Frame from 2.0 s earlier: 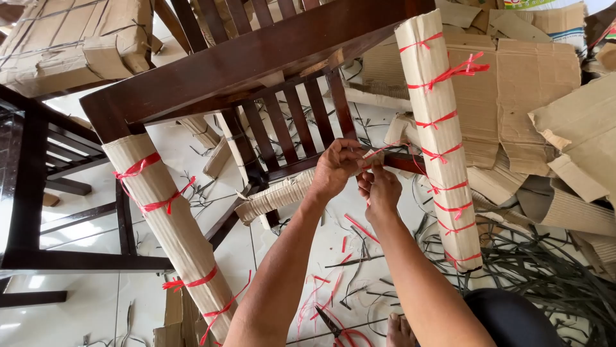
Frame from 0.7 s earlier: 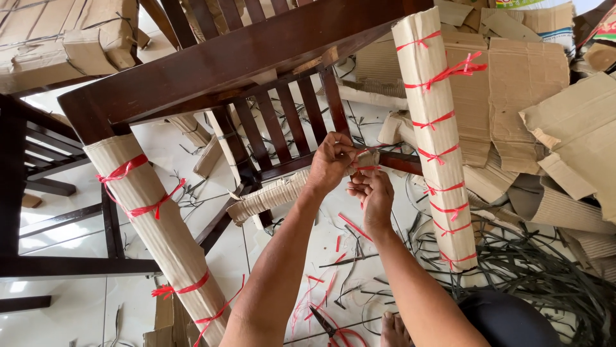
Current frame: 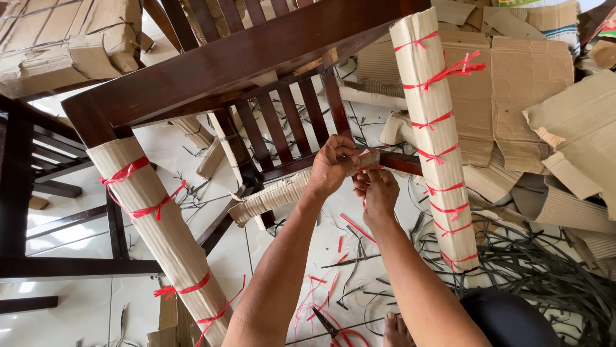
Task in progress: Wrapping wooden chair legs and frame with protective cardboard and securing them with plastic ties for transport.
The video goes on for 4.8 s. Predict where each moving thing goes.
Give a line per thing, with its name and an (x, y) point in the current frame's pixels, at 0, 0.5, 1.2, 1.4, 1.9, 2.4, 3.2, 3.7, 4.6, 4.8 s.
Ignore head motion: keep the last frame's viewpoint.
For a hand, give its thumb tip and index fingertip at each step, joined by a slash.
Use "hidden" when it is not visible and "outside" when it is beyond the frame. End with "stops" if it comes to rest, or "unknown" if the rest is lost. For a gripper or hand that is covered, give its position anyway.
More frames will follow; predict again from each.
left hand: (353, 157)/(352, 146) (353, 158)/(352, 143) (351, 155)/(352, 144) (352, 153)/(354, 148) (357, 161)/(363, 148) (359, 174)/(365, 153) (354, 172)/(360, 148) (346, 169)/(356, 166) (346, 158)/(345, 158) (332, 186)/(322, 158)
right hand: (370, 167)/(368, 170) (369, 167)/(371, 171) (363, 177)/(360, 173) (362, 181)/(356, 178) (368, 174)/(362, 174) (369, 169)/(368, 170) (362, 173)/(361, 173) (359, 172)/(355, 171) (364, 191)/(358, 191) (367, 213)/(366, 213)

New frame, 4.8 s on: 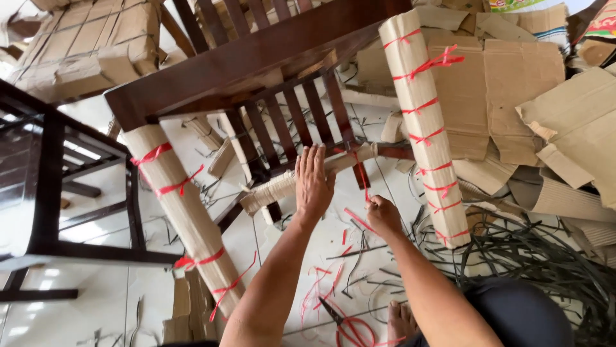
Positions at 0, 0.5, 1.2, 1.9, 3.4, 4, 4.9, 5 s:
short red plastic strip: (359, 220) (359, 220) (359, 220) (359, 220) (359, 220) (375, 224) (335, 256) (325, 270)
left hand: (333, 174)/(323, 148) (330, 299)/(322, 284) (305, 281)/(297, 264) (329, 285)/(325, 275) outside outside (346, 297)/(336, 265) (336, 285)/(340, 280)
right hand: (367, 203)/(367, 203) (360, 276)/(359, 279) (292, 229)/(282, 213) (251, 209)/(257, 180) (385, 258)/(384, 241) (375, 245)/(377, 241) (340, 253)/(337, 252) (332, 258)/(330, 258)

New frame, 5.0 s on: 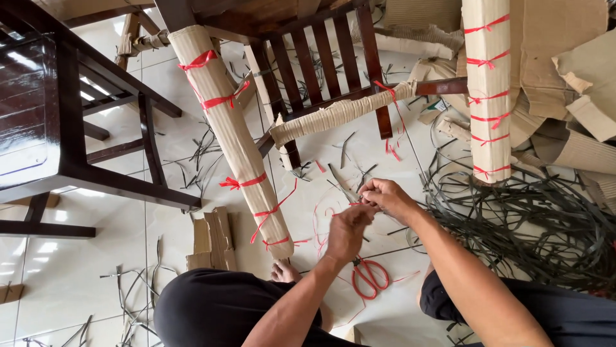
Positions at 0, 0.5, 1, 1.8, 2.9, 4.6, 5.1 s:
short red plastic strip: (358, 203) (373, 198) (373, 198) (373, 198) (358, 208) (374, 195) (374, 195)
left hand: (370, 216)/(376, 211) (350, 215)/(341, 206) (364, 257)/(364, 247) (358, 248)/(354, 240) (357, 245)/(354, 239) (377, 238)/(382, 225) (367, 261)/(369, 250)
right hand: (364, 194)/(361, 194) (427, 185)/(442, 168) (375, 222)/(371, 221) (386, 220)/(367, 204) (381, 220)/(379, 214) (389, 205)/(393, 205) (367, 280)/(363, 262)

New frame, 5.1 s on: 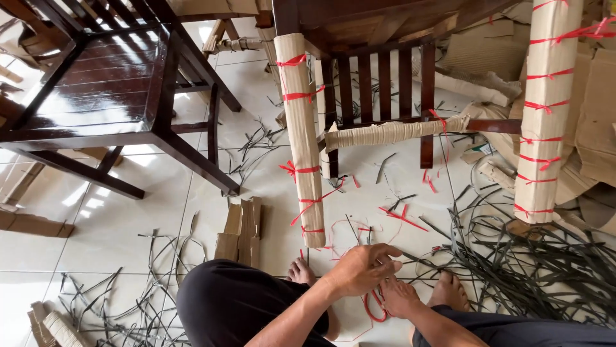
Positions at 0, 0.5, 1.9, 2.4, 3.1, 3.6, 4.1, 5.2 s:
black plastic tie: hidden hidden (253, 164) (257, 160) (235, 140) (336, 175) (387, 140) (389, 181)
left hand: (399, 265)/(400, 258) (401, 268)/(402, 261) (249, 186)/(249, 186) (255, 182)/(250, 176) (209, 163)/(230, 164) (297, 196)/(322, 190) (346, 140)/(353, 130) (392, 191)/(394, 210)
right hand: (382, 302)/(381, 283) (389, 295)/(388, 295) unknown

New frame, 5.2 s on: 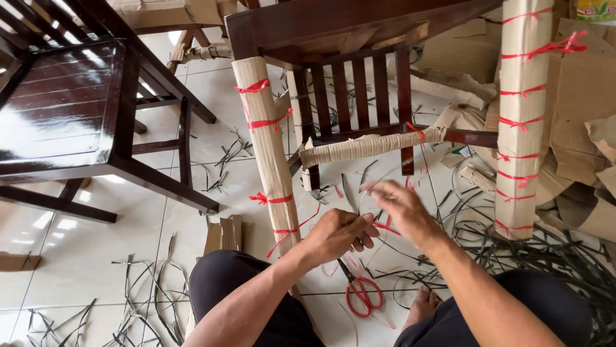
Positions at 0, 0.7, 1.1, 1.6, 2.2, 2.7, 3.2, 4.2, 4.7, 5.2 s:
black plastic tie: (367, 207) (342, 179) (328, 163) (325, 162) (342, 137) (337, 155) (326, 155) (338, 153) (340, 144) (344, 147)
left hand: (370, 218)/(375, 236) (336, 156)/(334, 159) (334, 149)/(330, 156) (329, 135)/(324, 145) (339, 140)/(339, 143) (328, 129)/(329, 136) (327, 132)/(328, 141) (335, 139)/(340, 138) (337, 145)/(341, 141) (337, 150)/(341, 148)
right hand: (378, 192)/(364, 190) (340, 186)/(333, 192) (326, 163)/(328, 165) (322, 165)/(321, 172) (343, 151)/(343, 153) (349, 176)/(346, 174) (319, 174)/(328, 158) (337, 165)/(336, 169) (343, 149)/(342, 152) (340, 146)/(345, 148)

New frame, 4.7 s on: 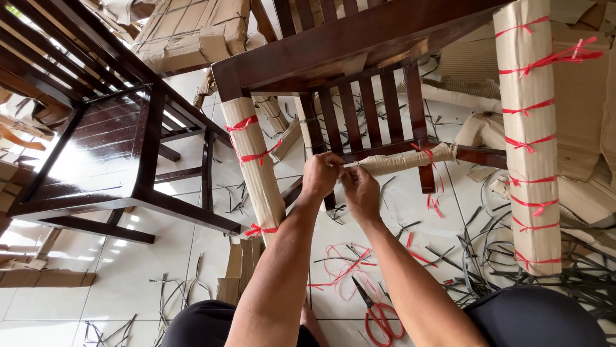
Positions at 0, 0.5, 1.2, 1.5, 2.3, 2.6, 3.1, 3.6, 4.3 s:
black plastic tie: (341, 168) (344, 171) (339, 169) (339, 172) (335, 173) (335, 174) (334, 175) stops
left hand: (339, 168)/(344, 163) (340, 173)/(343, 170) (335, 167)/(336, 169) (335, 166)/(336, 166) (334, 168)/(327, 158) (334, 174)/(317, 151) (328, 176)/(312, 143) (332, 169)/(305, 147) (319, 165)/(318, 155)

